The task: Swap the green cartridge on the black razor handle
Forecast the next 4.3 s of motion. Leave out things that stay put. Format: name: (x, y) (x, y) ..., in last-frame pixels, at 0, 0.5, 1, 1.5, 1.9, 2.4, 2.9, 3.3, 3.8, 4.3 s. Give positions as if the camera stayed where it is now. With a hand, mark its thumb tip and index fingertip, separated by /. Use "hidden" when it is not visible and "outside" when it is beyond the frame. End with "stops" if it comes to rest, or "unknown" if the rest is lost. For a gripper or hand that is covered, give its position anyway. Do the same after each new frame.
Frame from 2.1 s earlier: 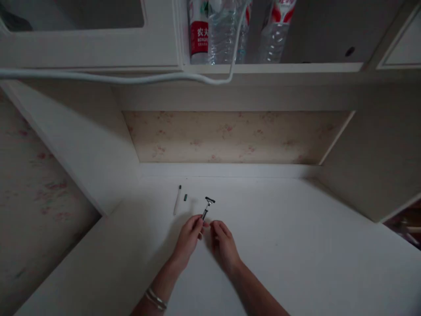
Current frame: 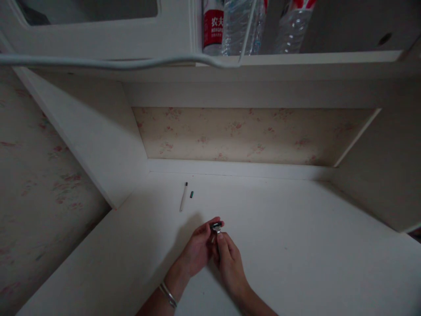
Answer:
black razor handle: (218, 246) (229, 237) (234, 205) (240, 197) (230, 197) (231, 198) (229, 202) stops
green razor cartridge: (216, 225) (206, 216) (213, 221) (214, 223) (214, 225) (214, 224) (216, 226) (219, 232) (215, 231) (202, 219)
left hand: (210, 225)/(217, 219) (201, 217)/(206, 211) (211, 225)/(210, 215) (214, 228)/(212, 215) (216, 231)/(211, 217) (217, 230)/(211, 216) (221, 233)/(215, 218) (209, 223)/(215, 223) (209, 227)/(212, 228) (196, 218)/(198, 216)
right hand: (219, 234)/(214, 247) (229, 228)/(221, 227) (232, 206)/(231, 204) (239, 199)/(239, 197) (230, 199)/(230, 198) (229, 197)/(230, 196) (219, 228)/(221, 235) (222, 232)/(220, 237) (216, 225)/(216, 233) (188, 213)/(187, 205)

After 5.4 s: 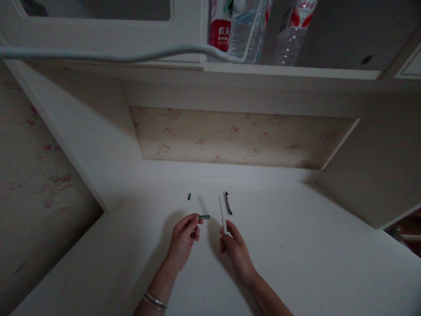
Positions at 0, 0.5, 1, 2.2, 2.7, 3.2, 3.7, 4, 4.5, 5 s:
white toothbrush: (223, 218) (211, 227) (211, 227) (204, 232) (206, 229) (200, 233) (209, 228) (207, 229) (203, 232) (209, 228)
right hand: (222, 230)/(220, 224) (214, 238)/(209, 244) (213, 239)/(208, 246) (209, 243)/(203, 251) (209, 240)/(204, 250) (207, 243)/(201, 250) (212, 238)/(205, 247) (210, 239)/(204, 247) (208, 240)/(203, 248) (210, 238)/(205, 245)

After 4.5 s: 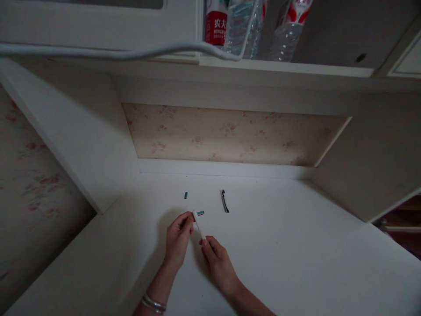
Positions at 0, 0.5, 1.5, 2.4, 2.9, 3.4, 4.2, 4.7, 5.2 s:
green razor cartridge: (199, 213) (197, 214) (198, 213) (197, 214) (199, 213) (197, 213) (201, 215) (203, 217) (208, 221)
white toothbrush: (200, 231) (206, 227) (202, 229) (209, 226) (208, 227) (243, 212) (271, 200) (274, 199) (274, 199)
left hand: (193, 217)/(195, 215) (193, 217)/(194, 214) (192, 217)/(193, 214) (192, 217)/(193, 214) (192, 216)/(194, 215) (192, 215)/(193, 214) (195, 216)/(195, 214) (196, 217)/(197, 215) (201, 219)/(202, 219)

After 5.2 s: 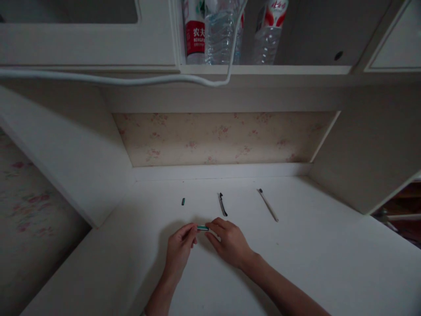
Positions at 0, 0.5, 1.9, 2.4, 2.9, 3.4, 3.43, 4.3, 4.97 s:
black razor handle: (222, 205) (222, 205) (222, 205) (222, 205) (222, 202) (225, 201) (226, 201) (216, 249) (213, 255)
green razor cartridge: (203, 228) (227, 212) (274, 201) stops
green razor cartridge: (183, 201) (183, 201) (183, 201) (183, 201) (184, 203) (188, 204) (188, 205) (197, 225) (204, 230)
left hand: (197, 227)/(199, 225) (197, 227)/(199, 227) (192, 217)/(194, 218) (183, 206)/(185, 199) (185, 208)/(186, 200) (190, 207)/(190, 204) (191, 208)/(191, 204) (189, 227)/(200, 224) (197, 233)/(205, 226)
right hand: (208, 233)/(204, 228) (231, 215)/(228, 213) (255, 203)/(253, 205) (230, 211)/(227, 213) (219, 200)/(222, 199) (223, 198)/(222, 202) (223, 199)/(221, 203) (216, 232)/(211, 244) (211, 240)/(207, 254)

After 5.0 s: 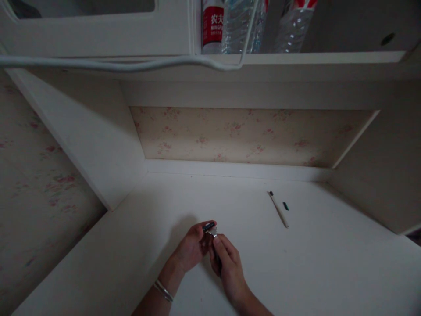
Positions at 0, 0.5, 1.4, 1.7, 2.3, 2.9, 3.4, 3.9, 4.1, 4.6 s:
left hand: (202, 228)/(211, 223) (203, 231)/(212, 224) (202, 232)/(212, 226) (202, 233)/(213, 227) (202, 235)/(212, 226) (200, 238)/(209, 229) stops

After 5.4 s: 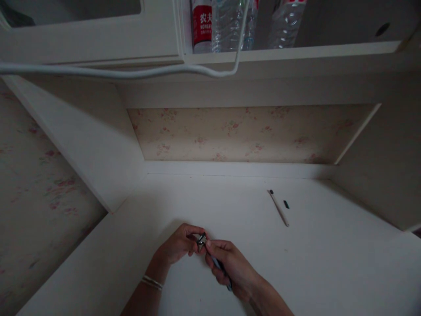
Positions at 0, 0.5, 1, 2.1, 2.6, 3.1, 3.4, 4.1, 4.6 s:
black razor handle: (216, 262) (213, 261) (214, 261) (217, 260) (211, 254) (210, 255) (209, 256) (210, 253) (213, 250)
green razor cartridge: (199, 237) (199, 237) (201, 237) (204, 235) (201, 229) (201, 231) (199, 232) (200, 229) (203, 227)
left hand: (201, 249)/(207, 240) (197, 247)/(209, 240) (196, 248)/(208, 241) (198, 240)/(212, 236) (193, 234)/(207, 226) (195, 237)/(206, 227) (192, 238)/(205, 228) (197, 234)/(205, 225) (199, 233)/(207, 223)
right hand: (208, 239)/(202, 253) (208, 240)/(204, 261) (208, 241)/(202, 257) (211, 244)/(203, 248) (208, 240)/(202, 253) (207, 240)/(206, 259) (207, 242)/(205, 260) (207, 240)/(204, 256) (211, 235)/(205, 251)

